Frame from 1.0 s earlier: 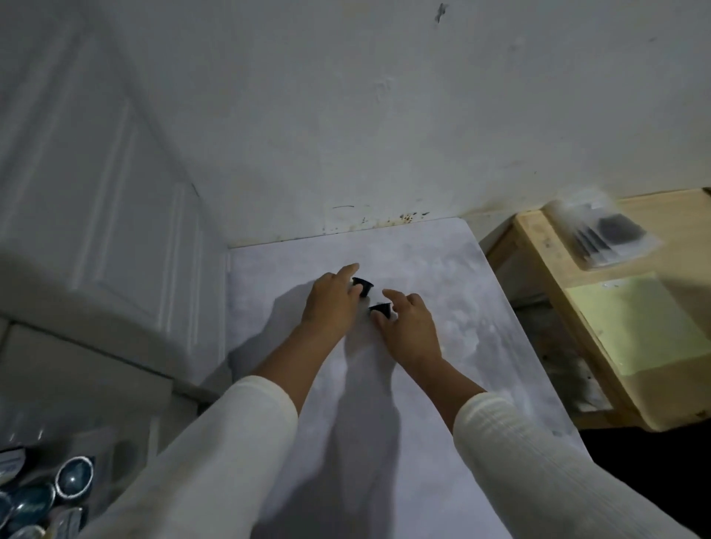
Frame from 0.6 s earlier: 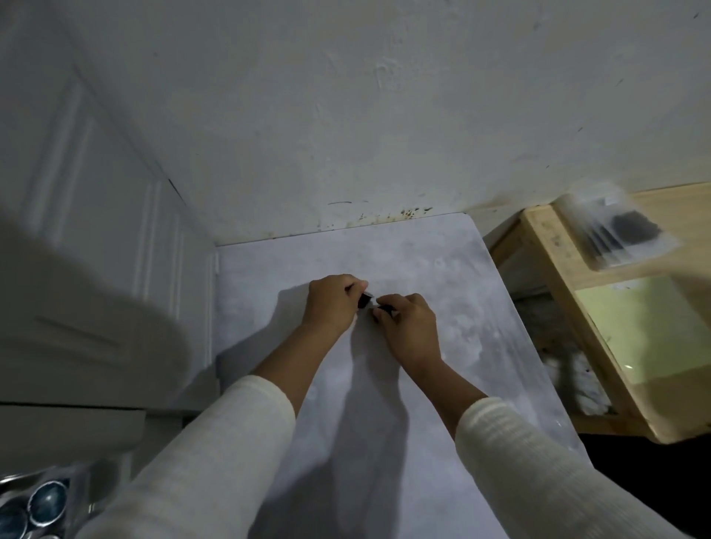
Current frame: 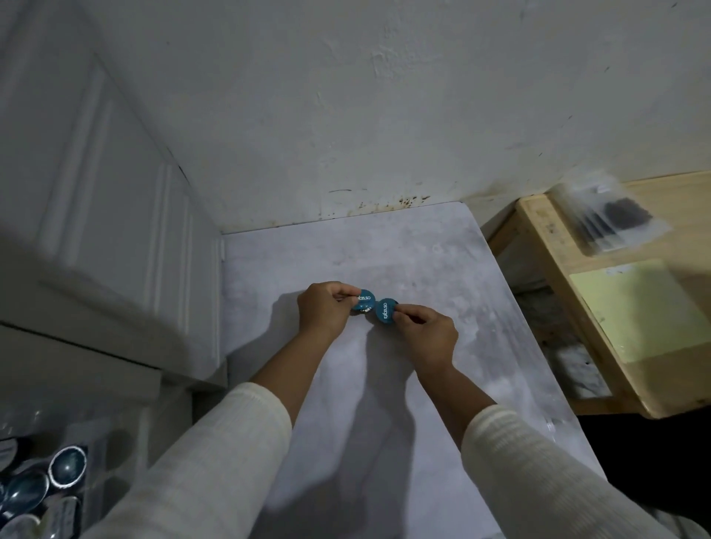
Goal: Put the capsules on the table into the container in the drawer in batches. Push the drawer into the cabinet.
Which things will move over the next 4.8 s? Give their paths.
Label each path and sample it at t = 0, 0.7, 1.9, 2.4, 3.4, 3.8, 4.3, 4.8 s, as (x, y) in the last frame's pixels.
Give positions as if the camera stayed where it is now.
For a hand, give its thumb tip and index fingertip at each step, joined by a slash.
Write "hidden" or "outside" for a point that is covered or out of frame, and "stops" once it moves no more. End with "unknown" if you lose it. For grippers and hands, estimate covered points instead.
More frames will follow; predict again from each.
teal-lidded capsule: (363, 301) (321, 437) outside (18, 444) outside outside hidden hidden
teal-lidded capsule: (386, 311) (376, 425) (14, 460) (42, 444) (38, 453) outside hidden hidden
left hand: (354, 298)/(356, 291) (299, 435)/(309, 426) outside outside outside outside outside outside
right hand: (396, 313)/(396, 307) (400, 436)/(396, 420) (34, 470)/(8, 474) (56, 453)/(39, 450) (49, 465)/(63, 458) outside outside outside

